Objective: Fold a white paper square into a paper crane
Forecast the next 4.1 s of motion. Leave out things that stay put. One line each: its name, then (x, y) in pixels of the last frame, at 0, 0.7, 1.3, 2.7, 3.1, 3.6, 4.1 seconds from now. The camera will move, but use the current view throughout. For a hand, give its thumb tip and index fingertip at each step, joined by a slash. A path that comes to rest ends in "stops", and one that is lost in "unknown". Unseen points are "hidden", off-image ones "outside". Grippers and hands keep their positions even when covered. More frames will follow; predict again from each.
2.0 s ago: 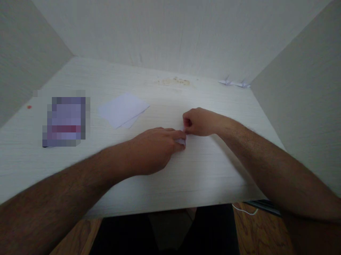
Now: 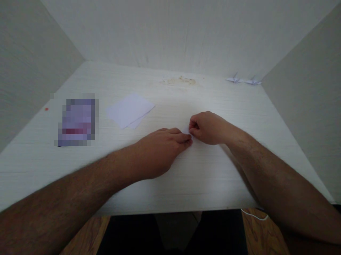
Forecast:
left hand: (176, 151)/(192, 144) (177, 150)/(192, 145) (176, 147)/(194, 144) (181, 140)/(191, 141) (179, 136)/(186, 136) (181, 138)/(187, 136) (181, 139)/(188, 136)
right hand: (192, 130)/(192, 133) (192, 131)/(192, 133) (191, 129)/(192, 130) (201, 132)/(197, 134) (197, 134)/(193, 133) (194, 133)/(193, 136) (194, 133)/(191, 136)

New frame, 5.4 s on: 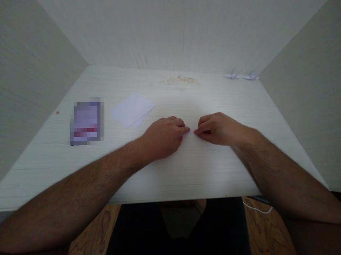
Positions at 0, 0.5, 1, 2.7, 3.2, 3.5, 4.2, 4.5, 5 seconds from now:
right hand: (199, 134)/(197, 140) (199, 136)/(194, 138) (195, 138)/(188, 135) (202, 141)/(198, 139) (202, 139)/(190, 131) (197, 135)/(184, 123) (208, 140)/(199, 137) (204, 135)/(192, 131) (195, 134)/(191, 124)

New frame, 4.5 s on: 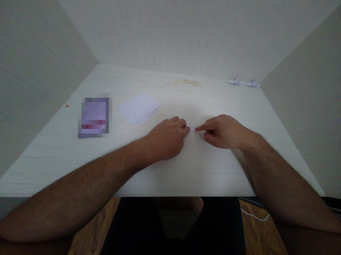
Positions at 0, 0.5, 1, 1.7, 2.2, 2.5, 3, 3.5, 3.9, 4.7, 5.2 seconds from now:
left hand: (180, 137)/(188, 133) (184, 136)/(188, 130) (183, 137)/(192, 133) (190, 145)/(199, 133) (190, 146)/(198, 134) (191, 145)/(197, 131) stops
right hand: (206, 136)/(195, 132) (197, 134)/(193, 126) (198, 126)/(199, 123) (200, 127)/(202, 124) (201, 126)/(204, 127) (199, 125)/(200, 125) (201, 128)/(199, 129) (202, 128)/(199, 130) (203, 128)/(200, 131) (203, 129)/(199, 133) (200, 130)/(197, 129)

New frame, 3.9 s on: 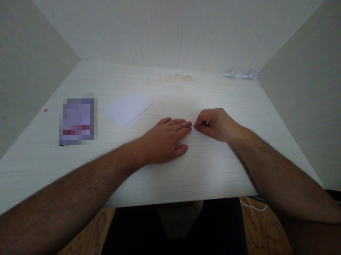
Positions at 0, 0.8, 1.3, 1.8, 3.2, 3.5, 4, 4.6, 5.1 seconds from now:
right hand: (199, 126)/(196, 130) (198, 128)/(195, 132) (195, 128)/(193, 127) (196, 121)/(195, 123) (199, 126)/(194, 130) (199, 126)/(195, 131) stops

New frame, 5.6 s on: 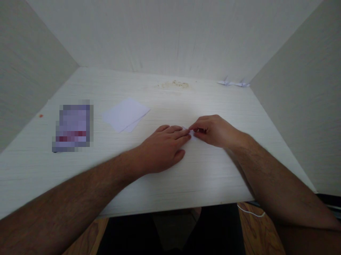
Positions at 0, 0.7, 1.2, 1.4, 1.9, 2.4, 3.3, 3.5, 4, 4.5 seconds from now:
right hand: (195, 132)/(189, 133) (196, 135)/(195, 140) (197, 135)/(194, 140) (198, 137)/(196, 142) (199, 138)/(195, 141) (199, 139)/(197, 143) (198, 140)/(194, 140) (197, 142)/(193, 139) (196, 140)/(193, 139) (195, 141)/(190, 138)

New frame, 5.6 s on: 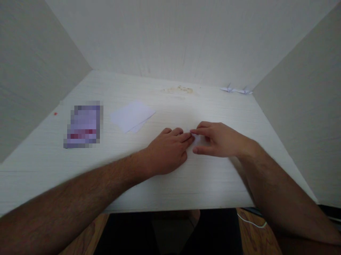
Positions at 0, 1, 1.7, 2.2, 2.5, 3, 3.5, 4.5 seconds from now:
left hand: (187, 150)/(194, 140) (187, 150)/(194, 139) (186, 151)/(194, 139) (184, 151)/(189, 138) (183, 149)/(187, 138) (182, 153)/(191, 145) stops
right hand: (191, 150)/(189, 137) (201, 150)/(201, 146) (197, 144)/(191, 136) (197, 139)/(194, 139) (195, 138)/(192, 136) (195, 134)/(191, 136) (195, 138)/(190, 136) (195, 142)/(190, 135)

